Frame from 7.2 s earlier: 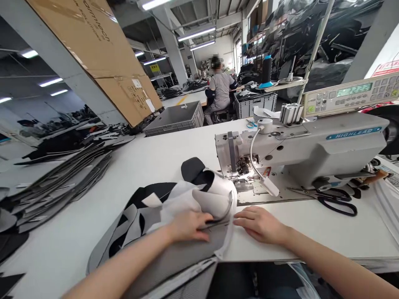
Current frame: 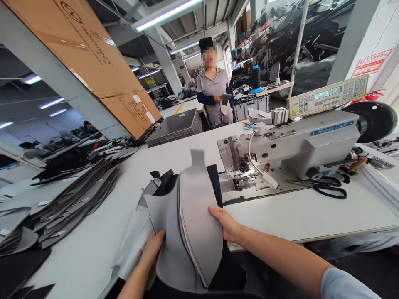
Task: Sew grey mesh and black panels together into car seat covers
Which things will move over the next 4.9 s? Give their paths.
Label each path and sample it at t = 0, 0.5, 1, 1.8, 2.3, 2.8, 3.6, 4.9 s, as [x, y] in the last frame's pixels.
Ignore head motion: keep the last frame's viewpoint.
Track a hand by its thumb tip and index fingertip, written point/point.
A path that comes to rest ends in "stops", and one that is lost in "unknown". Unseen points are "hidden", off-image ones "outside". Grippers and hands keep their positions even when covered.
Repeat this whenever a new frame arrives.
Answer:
grey mesh and black seat cover: [184, 228] [188, 228] [183, 225] [200, 255] [203, 250] [205, 243] [202, 245] [212, 240]
left hand: [166, 232]/[167, 227] [177, 201]/[177, 186] [206, 200]/[207, 189] [228, 204]/[224, 193] [230, 202]/[230, 191] [233, 193]/[231, 187] [231, 186]/[231, 187] [240, 191]/[238, 185]
right hand: [208, 207]/[205, 213] [210, 225]/[207, 226] [229, 261]/[216, 258] [246, 281]/[232, 263] [241, 274]/[235, 273] [246, 248]/[239, 244] [256, 252]/[244, 235] [249, 252]/[247, 253]

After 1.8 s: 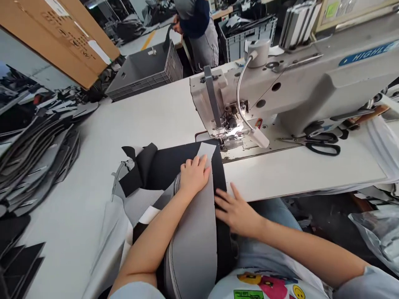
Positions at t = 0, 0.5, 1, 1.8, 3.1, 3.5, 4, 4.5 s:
grey mesh and black seat cover: [178, 216] [180, 212] [182, 206] [180, 207] [189, 204] [190, 205] [190, 207] [192, 201]
left hand: [209, 166]/[206, 155] [212, 164]/[212, 152] [216, 154]/[214, 148] [213, 148]/[214, 148] [223, 153]/[222, 146] [222, 149]/[223, 146] [222, 154]/[223, 151] [222, 153]/[222, 147]
right hand: [223, 230]/[211, 219] [218, 228]/[212, 226] [225, 207]/[218, 203] [235, 208]/[224, 195] [228, 210]/[226, 210] [230, 229]/[227, 226] [228, 233]/[228, 233] [232, 226]/[225, 218]

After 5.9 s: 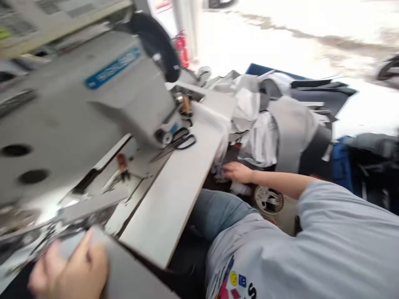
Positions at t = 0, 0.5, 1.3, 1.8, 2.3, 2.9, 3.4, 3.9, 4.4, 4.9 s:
grey mesh and black seat cover: [118, 278] outside outside outside outside outside outside outside stops
narrow white plastic strip: hidden hidden [192, 257] [175, 254] [171, 260] [149, 258] [171, 266] [163, 264] [165, 264] [173, 273]
right hand: [229, 179]/[224, 176] [260, 151]/[262, 152] [204, 272]/[222, 260] [148, 248]/[129, 249] [187, 257]/[175, 266] [146, 242]/[96, 259] [146, 281]/[117, 256] [143, 269]/[116, 252] [144, 267]/[119, 250] [160, 272]/[147, 267]

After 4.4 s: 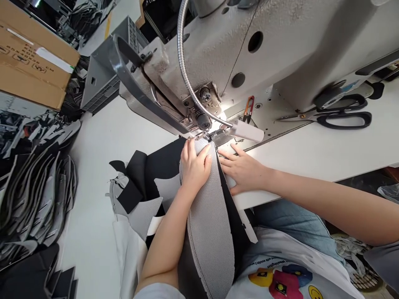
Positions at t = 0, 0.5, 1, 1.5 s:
grey mesh and black seat cover: [184, 212] [184, 212] [183, 211] [181, 204]
narrow white plastic strip: [239, 206] [242, 217] hidden hidden
left hand: [208, 155]/[209, 144] [211, 148]/[212, 145] [206, 178]/[211, 154] [210, 160]/[211, 141]
right hand: [225, 192]/[217, 167] [232, 205]/[227, 194] [223, 233]/[208, 220] [221, 203]/[214, 198]

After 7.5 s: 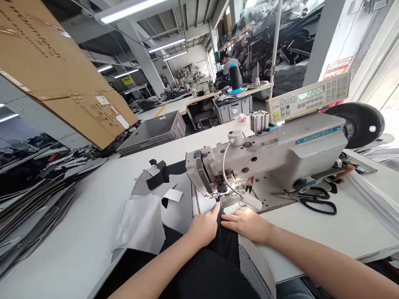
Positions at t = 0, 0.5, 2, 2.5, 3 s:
grey mesh and black seat cover: [190, 237] [185, 242] [196, 244] [177, 206] [181, 208]
left hand: [213, 219]/[218, 203] [155, 292]/[179, 250] [212, 217]/[219, 203] [210, 215]/[217, 203] [210, 213]/[217, 204]
right hand: [231, 224]/[222, 223] [237, 243]/[223, 244] [235, 230]/[224, 229] [231, 231]/[221, 224] [220, 235]/[214, 230]

